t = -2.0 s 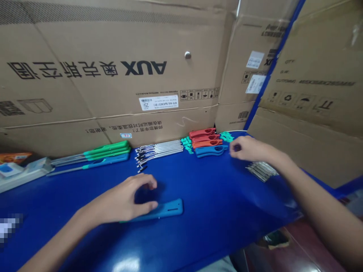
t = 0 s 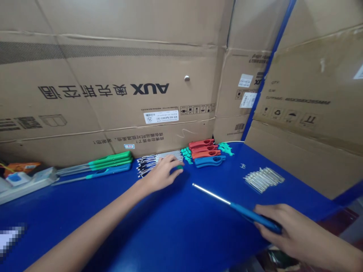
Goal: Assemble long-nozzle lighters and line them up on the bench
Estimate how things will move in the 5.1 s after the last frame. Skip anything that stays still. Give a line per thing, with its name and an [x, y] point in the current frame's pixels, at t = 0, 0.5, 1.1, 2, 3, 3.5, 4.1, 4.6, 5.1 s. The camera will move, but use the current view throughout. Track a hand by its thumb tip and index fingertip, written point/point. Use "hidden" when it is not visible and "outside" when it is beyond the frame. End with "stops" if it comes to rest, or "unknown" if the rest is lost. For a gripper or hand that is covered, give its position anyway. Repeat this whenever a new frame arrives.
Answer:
blue lighter body: [257, 218] [256, 220] [250, 221] [178, 195] [173, 204] [173, 206] [174, 205] [175, 205] [173, 209]
blue lighter cover half: [257, 217] [256, 218] [250, 218] [174, 195] [169, 202] [167, 204] [174, 189] [186, 186] [193, 186]
small purple-handled screwdriver: hidden [272, 248] [230, 213] [192, 182] [187, 184] [188, 187] hidden hidden [196, 189]
small green switch piece: [179, 168] [183, 160] [188, 159] hidden hidden hidden hidden hidden hidden
metal nozzle tube with wired igniter: [212, 194] [213, 195] [208, 197] [139, 199] hidden hidden [148, 206] [144, 210] [115, 217]
left hand: [181, 171]/[183, 167] [186, 162]/[185, 163] [187, 163]/[188, 163] [157, 198]/[160, 198] [161, 207]/[161, 206] [161, 210]/[161, 209] [157, 206]/[156, 209] [150, 212]/[155, 204] [161, 207]/[165, 208]
right hand: [254, 223]/[265, 235] [259, 224]/[264, 235] [254, 225]/[259, 234] [172, 201]/[171, 198] [169, 203]/[171, 202] [169, 204]/[169, 205] [176, 187]/[176, 187] [183, 191]/[181, 188] [174, 204]/[172, 203]

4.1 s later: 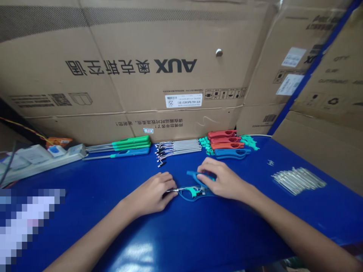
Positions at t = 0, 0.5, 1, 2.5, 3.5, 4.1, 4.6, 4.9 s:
blue lighter body: [196, 193] [196, 193] [194, 197] [189, 196] [187, 197] [188, 198] [189, 197] [192, 196]
blue lighter cover half: [204, 178] [216, 177] [228, 178] stops
small purple-handled screwdriver: hidden hidden [220, 180] [333, 207] [217, 181] [217, 182] [216, 179] [239, 161]
green trigger piece: [193, 192] [193, 192] [193, 192] [193, 192] [193, 192] [186, 192] [188, 188] [205, 158]
clear gas tank: hidden [203, 189] [198, 190] [289, 187] hidden hidden hidden hidden
metal nozzle tube with wired igniter: [169, 190] [165, 193] [139, 196] [135, 197] [142, 191] [142, 191] [147, 191] [147, 191]
left hand: [178, 191]/[176, 194] [171, 197]/[175, 189] [182, 193]/[185, 194] [181, 192]/[183, 195] [170, 190]/[172, 196] [176, 190]/[178, 196] [176, 191]/[178, 193] [174, 189]/[180, 176]
right hand: [199, 176]/[197, 176] [205, 181]/[202, 177] [196, 193]/[193, 191] [282, 186]/[281, 189] [185, 198]/[187, 193] [190, 200]/[189, 201] [187, 191]/[184, 187] [210, 162]/[206, 165]

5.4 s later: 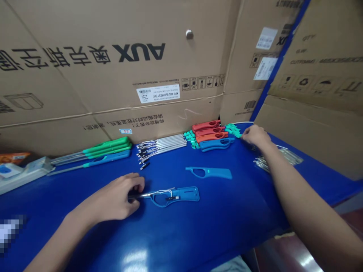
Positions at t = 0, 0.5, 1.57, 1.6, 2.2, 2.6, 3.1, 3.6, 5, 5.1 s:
blue lighter body: [177, 195] [184, 193] [177, 185] [177, 185] [178, 188] stops
small purple-handled screwdriver: [218, 147] [217, 143] [208, 177] [209, 176] [205, 172] [207, 163] [210, 154] [208, 155] [196, 150] [196, 150]
metal nozzle tube with wired igniter: [139, 196] [141, 191] [141, 183] [141, 183] [140, 172] [142, 164] [162, 155] [171, 159] [164, 152] [165, 152]
left hand: [131, 200]/[138, 196] [142, 194]/[145, 192] [152, 185]/[151, 185] [152, 185]/[151, 185] [144, 175]/[146, 178] [136, 163]/[134, 161] [147, 171]/[142, 160] [146, 175]/[145, 169] [141, 169]/[145, 166] [141, 170]/[145, 166]
right hand: [242, 139]/[242, 138] [204, 146]/[205, 149] [178, 190]/[179, 195] [179, 189]/[180, 195] [175, 184]/[175, 174] [171, 179]/[169, 169] [180, 155]/[178, 156] [184, 158]/[181, 158] [172, 155]/[174, 149] [172, 154]/[174, 149]

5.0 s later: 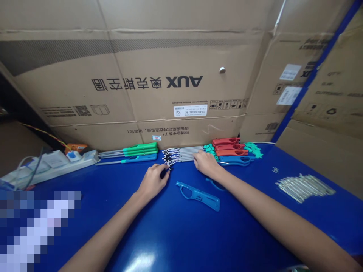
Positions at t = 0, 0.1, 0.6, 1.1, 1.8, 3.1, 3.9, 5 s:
blue lighter body: [199, 196] [199, 196] [199, 196] [199, 196] [199, 200] [198, 201] [199, 201] [198, 185]
blue lighter cover half: [219, 186] [219, 186] [219, 186] [224, 186] [200, 195] [199, 198] [199, 198] [198, 183]
small purple-handled screwdriver: [216, 162] [216, 162] [239, 169] [225, 176] [219, 177] [217, 181] [219, 183] [232, 170]
left hand: [168, 171]/[170, 169] [168, 172]/[171, 169] [156, 166]/[158, 162] [163, 174]/[166, 165] [180, 194]/[181, 194] [179, 194]/[182, 193] [180, 194]/[181, 193] [178, 184]/[174, 189]
right hand: [194, 163]/[195, 158] [194, 162]/[195, 158] [207, 168]/[207, 166] [215, 189]/[213, 180] [195, 205]/[193, 195] [191, 208]/[189, 193] [192, 209]/[189, 192] [210, 188]/[210, 187]

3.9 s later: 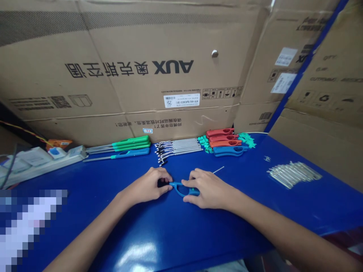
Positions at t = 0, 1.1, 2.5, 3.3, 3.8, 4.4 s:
blue lighter body: [191, 193] [191, 177] [202, 213] [239, 166] [237, 160] [242, 158]
blue lighter cover half: [191, 190] [191, 175] [204, 212] [240, 164] [237, 159] [243, 157]
small purple-handled screwdriver: [212, 174] [224, 160] [218, 178] hidden hidden hidden
left hand: [172, 187]/[173, 185] [170, 177]/[166, 182] [178, 182]/[171, 193] [183, 186]/[177, 190] [181, 186]/[177, 190] [126, 162]/[128, 156]
right hand: [184, 201]/[181, 185] [202, 179]/[202, 179] [202, 195]/[184, 197] [246, 169]/[245, 172] [242, 163]/[242, 164] [211, 178]/[207, 169]

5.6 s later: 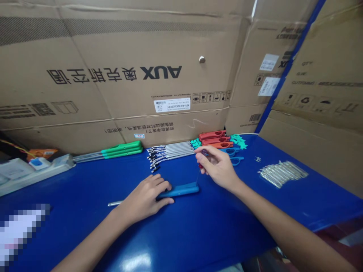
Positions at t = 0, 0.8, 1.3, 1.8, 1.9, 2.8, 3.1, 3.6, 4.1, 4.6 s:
small purple-handled screwdriver: [203, 160] [200, 162] [201, 161] [201, 161] [201, 161] [196, 167] [194, 165] [193, 165] [197, 161] [197, 165]
blue long-nozzle lighter: [177, 191] [176, 192] [176, 192] [176, 193] [176, 193] [176, 193] [179, 193] [186, 190] stops
left hand: [173, 199]/[169, 194] [173, 200]/[171, 200] [172, 201]/[169, 201] [171, 201]/[168, 202] [171, 201]/[168, 202] [171, 201]/[169, 202] [183, 195]/[180, 193] [198, 191]/[196, 186] stops
right hand: [195, 155]/[194, 155] [190, 161]/[190, 156] [192, 156]/[194, 152] [192, 156]/[195, 152] [193, 156]/[195, 152] [191, 168]/[189, 164] [191, 167]/[190, 154] [193, 168]/[191, 156] [197, 163]/[190, 152] [196, 167]/[192, 159]

